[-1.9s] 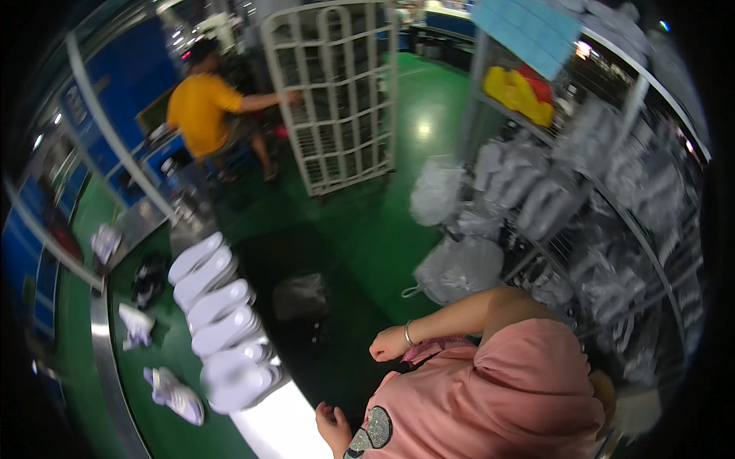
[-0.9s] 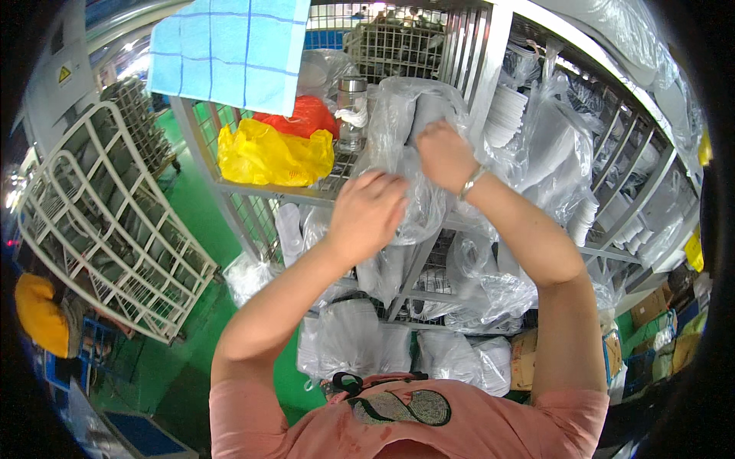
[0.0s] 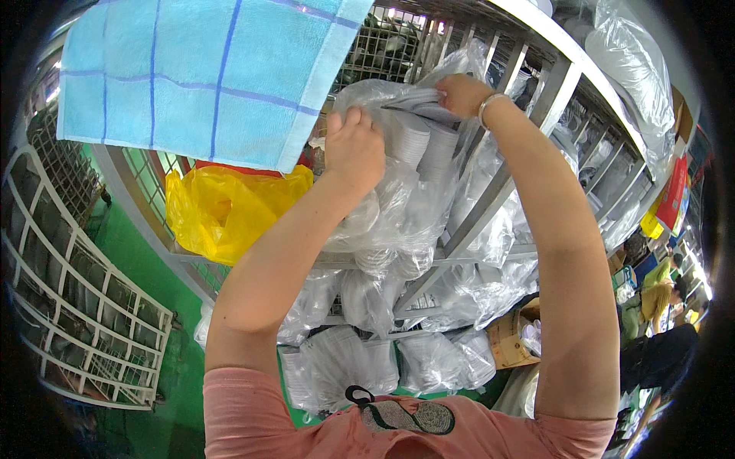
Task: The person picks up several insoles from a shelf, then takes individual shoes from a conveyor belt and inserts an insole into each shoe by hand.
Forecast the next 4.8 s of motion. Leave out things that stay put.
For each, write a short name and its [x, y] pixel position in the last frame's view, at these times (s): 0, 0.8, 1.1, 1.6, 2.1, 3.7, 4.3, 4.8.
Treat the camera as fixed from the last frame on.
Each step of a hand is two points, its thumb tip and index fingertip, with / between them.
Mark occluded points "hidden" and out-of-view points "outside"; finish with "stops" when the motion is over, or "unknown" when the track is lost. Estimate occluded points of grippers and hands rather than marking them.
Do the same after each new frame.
clear plastic bag of insoles: [400, 178] [406, 181] [407, 184] [415, 227] hidden hidden hidden hidden
stack of pale lavender insoles: [419, 103] [416, 113] [420, 106] [516, 182] [376, 374] hidden hidden hidden
left hand: [379, 148]/[365, 134] [386, 135]/[383, 119] [389, 144]/[383, 127] [480, 205]/[455, 123] [410, 406]/[361, 389] unknown
right hand: [443, 108]/[438, 96] [444, 136]/[436, 117] [454, 114]/[450, 105] [576, 189]/[569, 154] [407, 364]/[393, 326] unknown

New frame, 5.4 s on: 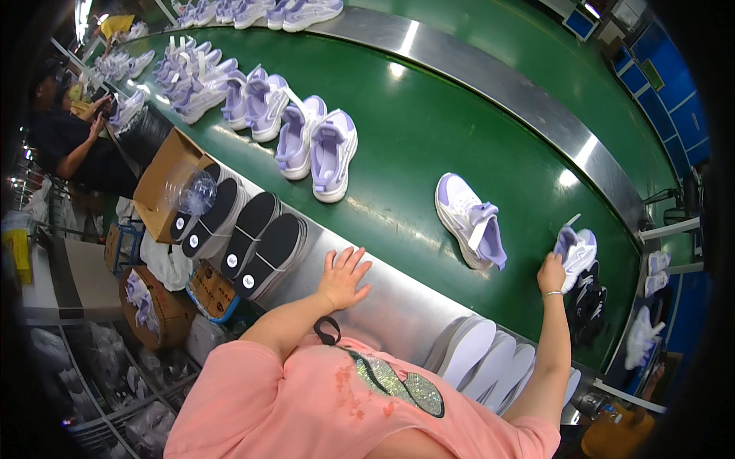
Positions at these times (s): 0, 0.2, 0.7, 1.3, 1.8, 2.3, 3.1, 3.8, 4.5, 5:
white and purple sneaker: [471, 221] [471, 221] [454, 222] [384, 285] [386, 292] [381, 283] [383, 289] [385, 292] [359, 304] [372, 287]
white and purple sneaker: [575, 255] [517, 230] [493, 235] [402, 321] [402, 321] [402, 321] [402, 321] [402, 321] [421, 323] [428, 323]
pale lavender insole: [469, 350] [469, 350] [469, 350] [469, 350] [488, 348] hidden hidden [386, 314] [356, 312] [370, 301]
left hand: [368, 287]/[368, 263] [367, 287]/[366, 264] [374, 260]/[373, 248] [389, 273]/[394, 260] [395, 281]/[398, 268] [398, 291]/[405, 269] [398, 294]/[400, 275] [402, 295]/[402, 273] [391, 275]/[407, 248] [388, 276]/[394, 260]
right hand: [546, 265]/[548, 259] [524, 268]/[526, 260] [469, 261]/[476, 254] [419, 356]/[438, 347] [464, 368]/[473, 371] [381, 320]/[389, 317] [382, 309]/[383, 304] [378, 342]/[381, 335] [414, 366]/[421, 362] [356, 330]/[360, 317]

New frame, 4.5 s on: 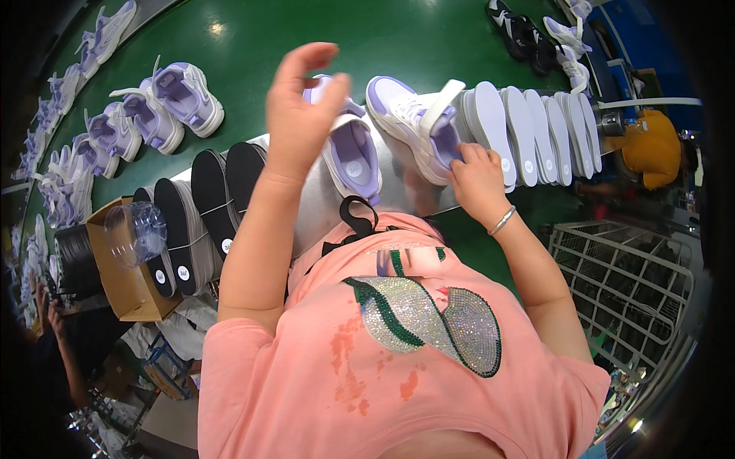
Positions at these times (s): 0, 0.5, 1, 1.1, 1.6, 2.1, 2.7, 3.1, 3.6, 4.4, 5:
white and purple sneaker: [345, 143] [343, 134] [340, 131] [343, 136] [357, 125] stops
pale lavender insole: [520, 135] [520, 135] [520, 135] [520, 135] [519, 123] [486, 181] [441, 146] hidden hidden [444, 151] [435, 154]
left hand: [345, 85]/[336, 53] [347, 112]/[338, 98] [337, 111]/[336, 104] [332, 113]/[333, 103] [443, 131]/[429, 99] [433, 107]/[419, 107] [430, 111]/[418, 110] [429, 110]/[417, 110] [434, 110]/[419, 109] [423, 119]/[411, 116] [402, 148]/[379, 107]
right hand: [450, 173]/[452, 164] [370, 193]/[361, 180] [370, 192]/[368, 182] [373, 196]/[370, 185] [517, 143]/[533, 139] [488, 176]/[489, 186] [455, 171]/[459, 167] [440, 159]/[441, 158] [445, 160]/[444, 160] [471, 166]/[466, 150] [444, 195]/[438, 181]

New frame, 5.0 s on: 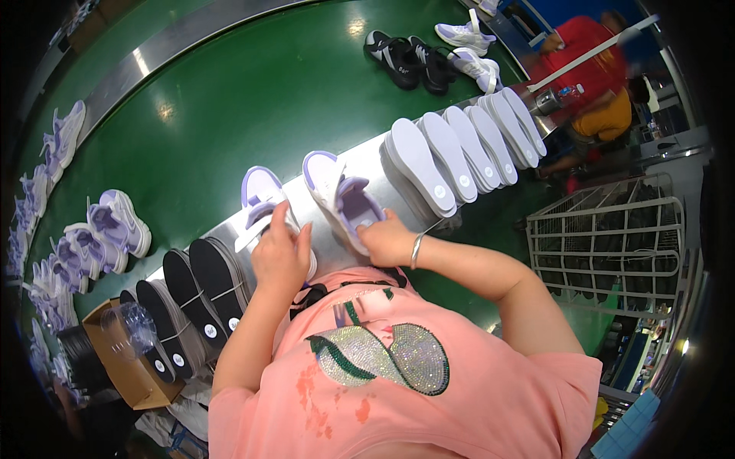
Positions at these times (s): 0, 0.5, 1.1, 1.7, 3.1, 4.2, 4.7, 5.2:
white and purple sneaker: [271, 215] [219, 169] [183, 149] stops
white and purple sneaker: [343, 201] [273, 165] [225, 118] stops
black and grey sneaker: [393, 59] [393, 59] [388, 55] [305, 183] [321, 199] stops
black and grey sneaker: [431, 64] [431, 64] [422, 54] [351, 161] [353, 180] [368, 175] stops
left hand: [313, 230]/[281, 199] [245, 173]/[216, 140] [282, 197]/[266, 182] [332, 192]/[309, 168] [318, 169]/[316, 167] [230, 210]/[206, 189] [367, 220]/[353, 201] [465, 245]/[459, 241]
right hand: [375, 252]/[367, 239] [359, 156]/[351, 138] [403, 84]/[406, 70] [352, 223]/[357, 208] [349, 177]/[346, 185] [390, 271]/[382, 267] [430, 279]/[422, 278] [463, 270]/[460, 271]

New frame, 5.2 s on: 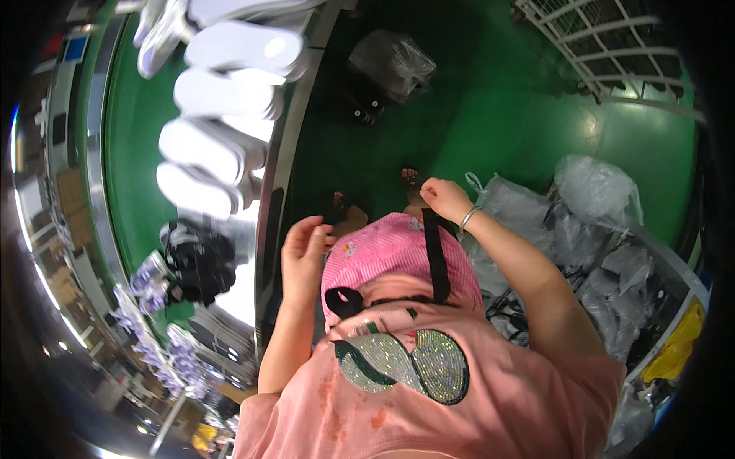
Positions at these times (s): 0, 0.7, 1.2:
left hand: [320, 229]/[320, 219] [356, 113]/[331, 123] [350, 109]/[334, 114]
right hand: [422, 194]/[424, 193] [381, 122]/[388, 111] [375, 111]/[382, 99]

